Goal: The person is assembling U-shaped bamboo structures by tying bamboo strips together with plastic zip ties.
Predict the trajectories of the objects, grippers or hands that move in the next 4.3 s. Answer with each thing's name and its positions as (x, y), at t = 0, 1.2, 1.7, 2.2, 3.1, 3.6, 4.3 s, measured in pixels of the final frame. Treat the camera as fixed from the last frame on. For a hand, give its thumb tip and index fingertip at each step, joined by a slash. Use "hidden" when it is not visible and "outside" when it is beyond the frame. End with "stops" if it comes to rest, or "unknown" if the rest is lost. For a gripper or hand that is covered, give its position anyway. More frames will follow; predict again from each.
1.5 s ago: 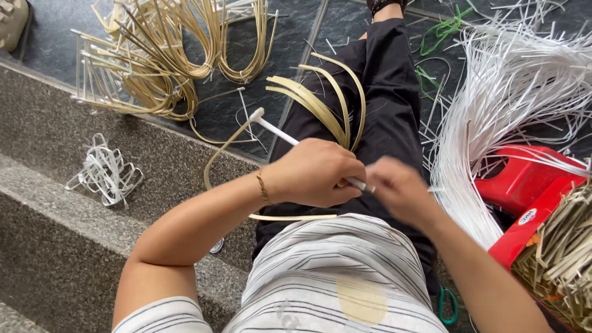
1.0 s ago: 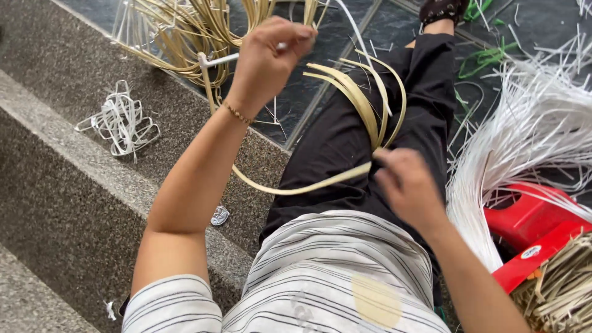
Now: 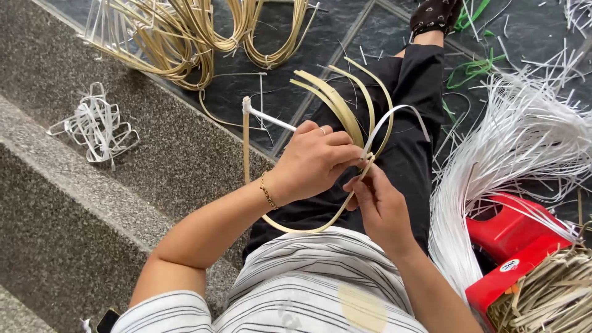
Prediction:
U-shaped bamboo frame with white-wrapped crossbar: (294, 231) (299, 228) (264, 209) (237, 164) (243, 159) (238, 170) (245, 160)
left hand: (356, 162)/(357, 162) (349, 168)/(348, 164) (341, 161)/(339, 165) (368, 174)/(360, 164) (370, 185)/(369, 178) (359, 170)/(367, 162) (371, 186)/(373, 181)
right hand: (358, 183)/(355, 162) (357, 187)/(361, 161) (337, 184)/(328, 188) (367, 140)/(371, 140) (366, 139)/(366, 148) (353, 201)/(355, 199) (386, 158)/(369, 171)

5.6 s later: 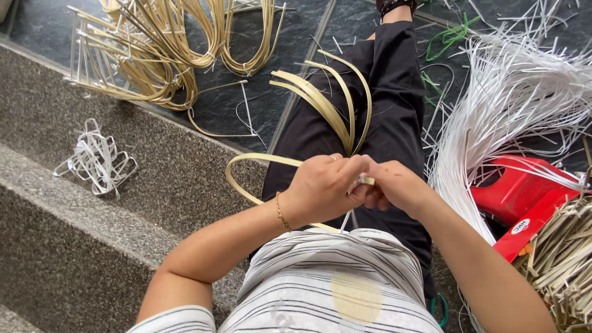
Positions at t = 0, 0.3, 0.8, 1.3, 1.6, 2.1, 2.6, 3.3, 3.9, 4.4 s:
U-shaped bamboo frame with white-wrapped crossbar: (228, 169) (229, 173) (229, 161) (227, 170) (228, 171) (222, 176) (224, 175) (225, 175) (221, 184) (226, 181)
left hand: (363, 183)/(361, 174) (357, 186)/(352, 178) (355, 172)/(357, 168) (351, 175)/(343, 165) (357, 181)/(353, 172) (341, 167)/(343, 163) (354, 172)/(350, 166) (353, 170)/(348, 158) (346, 178)/(344, 166) (339, 168)/(347, 161)
right hand: (371, 162)/(362, 183) (364, 146)/(365, 159) (360, 212)/(355, 197) (375, 194)/(362, 180) (377, 136)/(360, 129) (372, 171)/(366, 144) (364, 167)/(363, 135) (369, 166)/(367, 138) (359, 143)/(355, 144) (351, 169)/(335, 158)

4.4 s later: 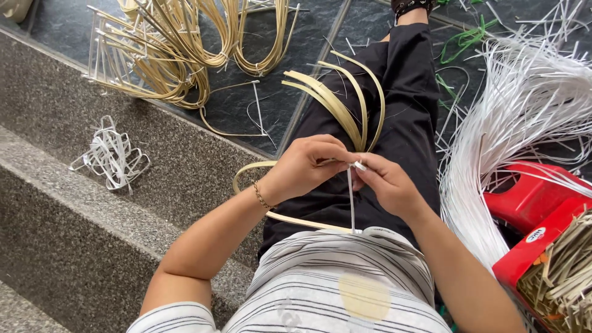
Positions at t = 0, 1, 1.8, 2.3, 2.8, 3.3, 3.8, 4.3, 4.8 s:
U-shaped bamboo frame with white-wrapped crossbar: (237, 177) (400, 139) (426, 210) (449, 197) (418, 203) (368, 235) (388, 233) (272, 175) (229, 196)
green-handled scissors: (449, 314) (449, 314) (436, 272) (423, 230) (467, 239) hidden hidden hidden hidden
left hand: (348, 167)/(356, 160) (317, 59)/(323, 51) (364, 115)/(370, 116) (395, 132)/(401, 132) (367, 103)/(377, 106) (356, 89)/(371, 94) (354, 154)/(365, 167) (222, 148)/(232, 153) (135, 179)/(144, 172)
right hand: (360, 169)/(345, 158) (420, 303)/(438, 283) (439, 323)/(454, 304) (409, 246)/(409, 224) (441, 243)/(454, 235) (463, 269)/(461, 262) (546, 129)/(508, 129) (441, 105)/(434, 91) (415, 106)/(407, 106)

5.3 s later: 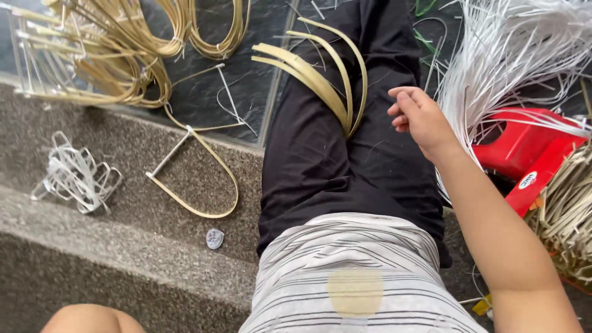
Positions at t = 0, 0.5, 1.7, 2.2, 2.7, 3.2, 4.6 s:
left hand: (178, 154)/(208, 152) (157, 165)/(200, 177) (125, 26)/(144, 26) (296, 101)/(287, 94) (296, 100)/(286, 73) (288, 98)/(276, 79) (272, 90)/(260, 74)
right hand: (402, 96)/(391, 95) (404, 99)/(393, 98) (269, 206)/(264, 200) (548, 158)/(545, 156) (531, 185)/(537, 184) (571, 199)/(570, 197) (565, 188)/(561, 193)

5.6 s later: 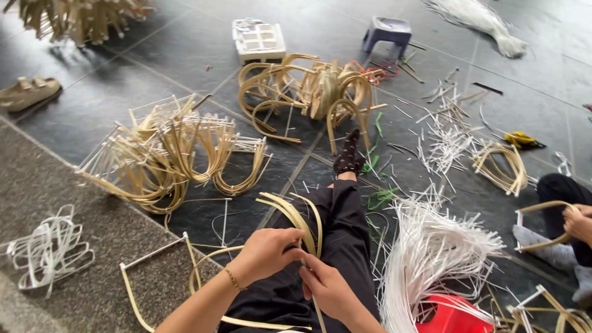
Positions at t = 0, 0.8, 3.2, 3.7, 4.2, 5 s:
long bamboo strip: (196, 273) (196, 273) (199, 280) (196, 257) (204, 243) (209, 237)
short bamboo stick: (314, 301) (338, 237) (305, 266) (299, 270) (294, 284) (302, 270)
left hand: (302, 253)/(303, 233) (310, 285)/(299, 266) (252, 188)/(253, 189) (304, 236)/(307, 234) (297, 248)/(303, 243) (303, 241)/(306, 240)
right hand: (303, 270)/(296, 254) (364, 216)/(351, 221) (301, 255)/(299, 258) (295, 259)/(292, 265) (290, 265)/(284, 267) outside

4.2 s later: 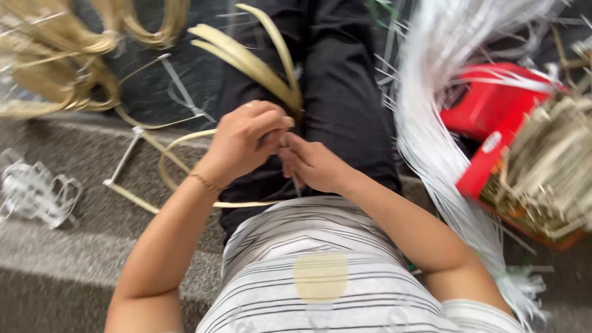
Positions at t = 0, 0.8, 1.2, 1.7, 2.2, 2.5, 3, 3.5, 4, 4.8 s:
long bamboo strip: (164, 166) (161, 161) (167, 168) (170, 173) (175, 174) (175, 173) (174, 172) (175, 169) (169, 167) (166, 163)
short bamboo stick: (294, 176) (298, 160) (296, 167) (292, 173) (296, 171) (297, 167) (289, 175) (289, 177) (289, 173) (289, 168)
white plastic tie: hidden hidden hidden (356, 100) (341, 63) (426, 109) (350, 183) (358, 174) (310, 60) (313, 114)
left hand: (281, 134)/(287, 126) (288, 118)/(291, 117) (287, 128)/(290, 124) (292, 136)/(294, 132) (296, 131)/(297, 128) (301, 128)/(301, 123) (298, 132)/(298, 126) (304, 132)/(302, 123) (299, 134)/(300, 128) (304, 122)/(296, 122)
right hand: (284, 151)/(280, 150) (424, 154)/(431, 152) (453, 47)/(450, 45) (546, 58)/(552, 56) outside (383, 111)/(383, 106) (318, 132)/(317, 140) (316, 136)/(313, 126) (312, 118)/(310, 108) (313, 108)/(321, 100)

